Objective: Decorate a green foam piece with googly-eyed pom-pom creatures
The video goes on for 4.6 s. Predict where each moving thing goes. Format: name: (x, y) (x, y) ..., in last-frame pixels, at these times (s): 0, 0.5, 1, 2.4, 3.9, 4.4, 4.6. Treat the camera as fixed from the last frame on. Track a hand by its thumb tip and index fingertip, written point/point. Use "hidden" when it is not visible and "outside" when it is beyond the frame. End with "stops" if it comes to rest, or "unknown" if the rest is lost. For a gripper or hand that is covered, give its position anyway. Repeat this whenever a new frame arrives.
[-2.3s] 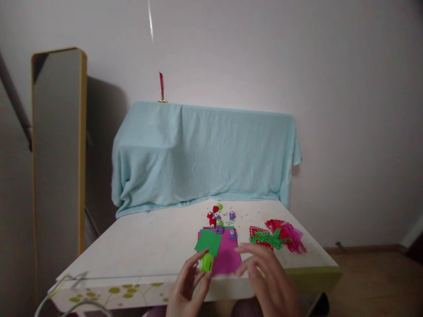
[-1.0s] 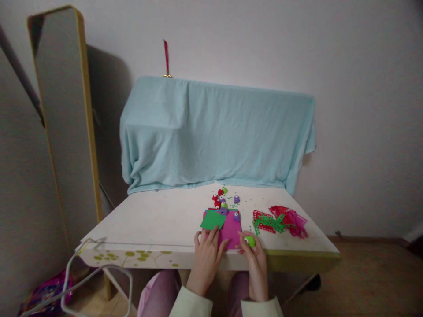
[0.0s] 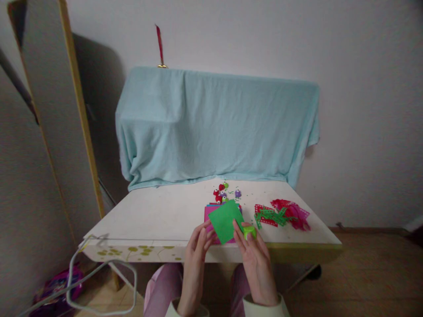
green square sheet: (226, 220) (219, 236) (221, 256) (219, 264) (221, 270) stops
lime green googly-eyed craft punch: (250, 232) (268, 237) (239, 234) (283, 202) (251, 225) (246, 241) (247, 242)
left hand: (207, 232)/(213, 223) (211, 222)/(212, 219) (217, 225)/(221, 224) (213, 232)/(216, 236) (217, 244)/(221, 251) (219, 245)/(224, 250) (220, 245)/(225, 250)
right hand: (250, 236)/(245, 227) (251, 225)/(251, 222) (227, 225)/(222, 217) (277, 200)/(278, 202) (239, 221)/(235, 222) (233, 238)/(226, 236) (232, 239)/(227, 236)

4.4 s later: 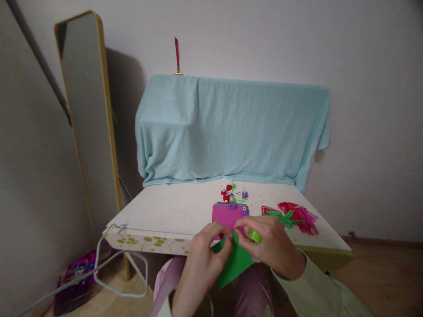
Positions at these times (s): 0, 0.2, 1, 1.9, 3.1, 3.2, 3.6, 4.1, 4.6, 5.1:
green square sheet: (233, 260) (234, 260) (234, 260) (232, 261) (227, 256) (228, 252) (229, 241) (230, 237) (210, 219) (219, 221)
lime green googly-eyed craft punch: (254, 235) (255, 236) (253, 236) (254, 237) (300, 203) (299, 209) (256, 244) (259, 234) (257, 227) (261, 240)
left hand: (230, 237)/(234, 242) (230, 237)/(235, 242) (231, 238)/(235, 243) (229, 237)/(234, 243) (224, 232)/(227, 238) (225, 229)/(228, 236) (228, 224)/(230, 229) (235, 240)/(236, 244) (220, 219)/(222, 238) (226, 233)/(231, 246)
right hand: (242, 232)/(236, 230) (241, 233)/(236, 230) (242, 233)/(237, 231) (240, 234)/(237, 231) (294, 202)/(295, 195) (289, 205)/(291, 196) (238, 242)/(239, 240) (242, 229)/(244, 237) (249, 226)/(251, 224) (263, 231)/(255, 235)

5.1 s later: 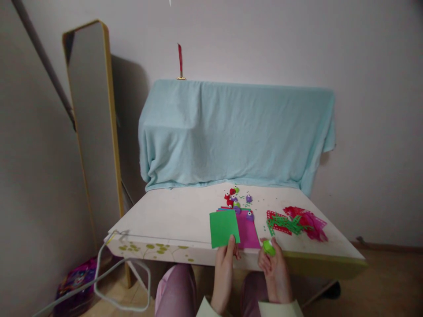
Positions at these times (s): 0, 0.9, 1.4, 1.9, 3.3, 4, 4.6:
green square sheet: (224, 228) (232, 228) (234, 229) (239, 235) (234, 230) (234, 232) (237, 234)
lime green googly-eyed craft punch: (268, 248) (252, 244) (248, 244) (247, 245) (250, 241) stops
left hand: (232, 241)/(237, 255) (241, 246)/(243, 255) (242, 247)/(244, 256) (243, 245)/(242, 259) (240, 243)/(241, 260) (239, 244)/(238, 256) (242, 246)/(243, 252)
right hand: (271, 239)/(262, 242) (257, 240)/(253, 247) (252, 243)/(247, 242) (247, 243)/(245, 249) (245, 238)/(247, 251) stops

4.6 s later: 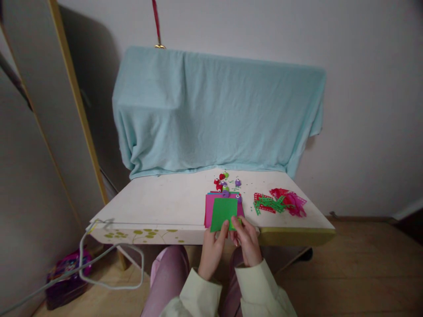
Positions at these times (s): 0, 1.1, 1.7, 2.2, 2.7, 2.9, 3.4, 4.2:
green square sheet: (224, 215) (225, 215) (223, 215) (222, 214) (222, 214) (221, 214) (206, 209) (174, 213)
lime green googly-eyed craft punch: (239, 221) (238, 222) (247, 221) (248, 221) (242, 223) (240, 224) (265, 230) (304, 240)
left hand: (229, 225)/(229, 231) (228, 224)/(228, 234) (226, 224)/(226, 237) (225, 224)/(225, 236) (225, 223)/(224, 233) (223, 223)/(224, 229) (211, 219)/(212, 230) (183, 218)/(185, 225)
right hand: (234, 219)/(234, 227) (240, 217)/(236, 225) (251, 215)/(247, 227) (252, 214)/(247, 226) (244, 220)/(239, 222) (243, 220)/(237, 220) unknown

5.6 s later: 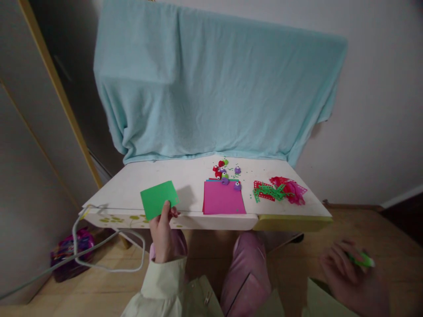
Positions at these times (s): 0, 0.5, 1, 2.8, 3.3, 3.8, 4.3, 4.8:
green square sheet: (159, 200) (149, 200) (160, 200) (220, 180) (221, 181) (206, 179) stops
lime green googly-eyed craft punch: hidden hidden (374, 264) hidden (239, 175) (237, 179) (235, 178) (228, 183)
left hand: (170, 204)/(172, 212) (161, 204)/(162, 211) (171, 204)/(173, 213) (224, 186)/(226, 199) (225, 186)/(227, 196) (213, 183)/(217, 192) stops

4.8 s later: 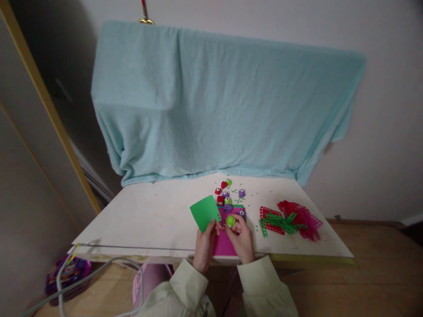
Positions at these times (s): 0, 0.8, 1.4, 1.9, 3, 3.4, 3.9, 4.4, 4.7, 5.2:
green square sheet: (206, 213) (211, 213) (218, 216) (215, 216) (220, 216) (222, 217) (223, 217) stops
lime green googly-eyed craft punch: (231, 221) (236, 204) stops
purple googly-eyed craft punch: (242, 215) (242, 215) (244, 215) (234, 220) (233, 224) (232, 225) (234, 224) (234, 225) stops
left hand: (215, 220)/(217, 225) (219, 221)/(222, 230) (223, 224)/(225, 237) (223, 224)/(224, 230) unknown
right hand: (226, 224)/(229, 217) (244, 220)/(247, 208) (243, 220)/(245, 213) (234, 225)/(235, 213) (234, 225)/(234, 217) (235, 224)/(234, 219) (235, 224)/(234, 220) (234, 224)/(233, 221) (235, 224)/(233, 223) (235, 225)/(235, 226)

